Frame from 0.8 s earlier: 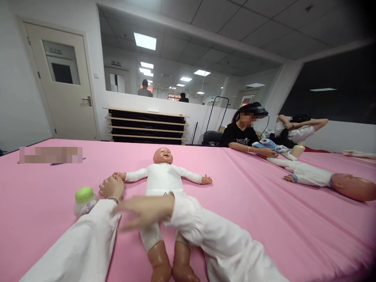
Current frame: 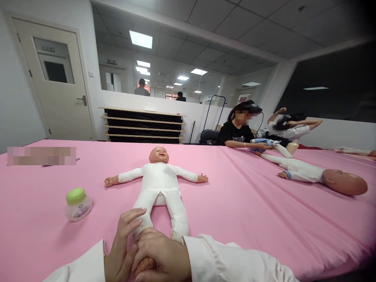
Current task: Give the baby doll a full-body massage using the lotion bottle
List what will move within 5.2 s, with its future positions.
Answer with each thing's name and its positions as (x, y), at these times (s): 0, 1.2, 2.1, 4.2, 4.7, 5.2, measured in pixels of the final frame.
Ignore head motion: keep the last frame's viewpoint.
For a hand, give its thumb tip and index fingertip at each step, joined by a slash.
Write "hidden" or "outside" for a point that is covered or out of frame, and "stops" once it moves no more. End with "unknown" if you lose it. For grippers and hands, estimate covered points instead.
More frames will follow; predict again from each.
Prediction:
baby doll in white bodysuit: (160, 186) (163, 177) (162, 179) stops
left hand: (132, 240)/(141, 220) (131, 239)/(140, 223) (147, 245)/(154, 224) (204, 268)/(220, 233) (203, 247)/(201, 233) (201, 230)/(207, 221)
right hand: outside/(133, 275) (131, 270)/(132, 270) unknown

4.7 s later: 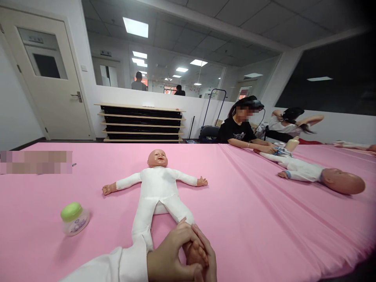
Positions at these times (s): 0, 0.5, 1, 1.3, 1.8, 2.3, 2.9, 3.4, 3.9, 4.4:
left hand: (201, 267)/(199, 253) (198, 252)/(205, 239) (197, 246)/(197, 241) (196, 236)/(200, 240) (199, 254)/(202, 250) outside (141, 234)/(137, 218) (145, 241)/(136, 220) (143, 220)/(133, 207) (154, 156)/(150, 154)
right hand: (200, 259)/(197, 229) (201, 240)/(198, 227) (196, 245)/(194, 227) (198, 243)/(195, 232) (206, 235)/(196, 236) (207, 245)/(201, 242) (187, 227)/(178, 228) (182, 213)/(180, 206) unknown

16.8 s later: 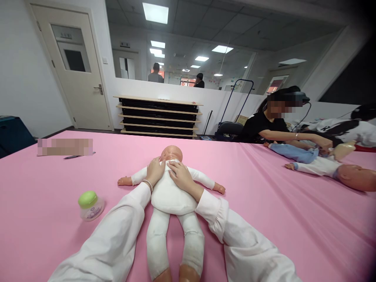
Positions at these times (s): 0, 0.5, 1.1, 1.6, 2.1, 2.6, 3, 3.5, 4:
right hand: (169, 171)/(165, 164) (174, 164)/(178, 159) (174, 167)/(173, 164) (165, 177)/(163, 166) (165, 178)/(164, 168) (170, 190)/(168, 175) (179, 187)/(175, 177) (179, 192)/(170, 182) (178, 192)/(172, 183)

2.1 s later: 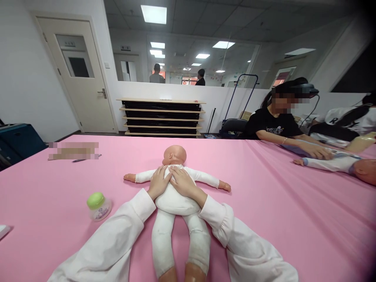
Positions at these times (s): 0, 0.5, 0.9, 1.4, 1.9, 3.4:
lotion bottle with green cap: (99, 207) (99, 207) (99, 207) (99, 207) (99, 207) (116, 207)
left hand: (170, 172)/(168, 166) (178, 196)/(176, 179) (173, 197)/(173, 182) (175, 183)/(172, 171) (172, 185)/(169, 172) (122, 199)/(114, 181)
right hand: (170, 179)/(168, 169) (175, 190)/(172, 176) (183, 187)/(180, 178) (184, 192)/(174, 182) (183, 192)/(176, 183) (166, 198)/(153, 201)

